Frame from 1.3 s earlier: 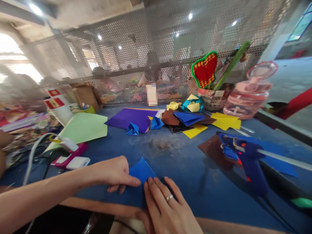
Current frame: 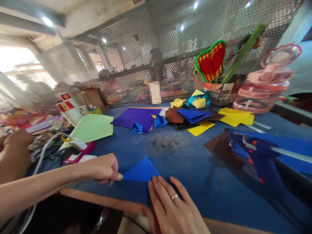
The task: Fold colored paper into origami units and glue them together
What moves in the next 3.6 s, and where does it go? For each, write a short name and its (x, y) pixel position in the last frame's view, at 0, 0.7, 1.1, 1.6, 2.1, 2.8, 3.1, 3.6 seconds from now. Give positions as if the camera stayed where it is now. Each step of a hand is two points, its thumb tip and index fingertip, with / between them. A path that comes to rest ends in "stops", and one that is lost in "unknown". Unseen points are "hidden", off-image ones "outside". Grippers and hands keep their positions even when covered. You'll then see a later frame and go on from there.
blue origami paper sheet: (144, 171) (143, 172) (139, 173) (135, 172) (139, 149) (137, 144) (138, 139) (138, 141)
left hand: (125, 179)/(110, 185) (120, 181)/(107, 186) (131, 157)/(129, 162) (142, 146)/(146, 147) (135, 132)/(146, 140) (135, 135)/(143, 135) (135, 132)/(141, 131) (135, 133)/(142, 132)
right hand: (150, 203)/(148, 182) (156, 206)/(153, 187) (157, 203)/(151, 187) (145, 174)/(156, 163) (152, 152)/(144, 154) (151, 145)/(147, 150) (155, 145)/(145, 141) (152, 146)/(142, 144)

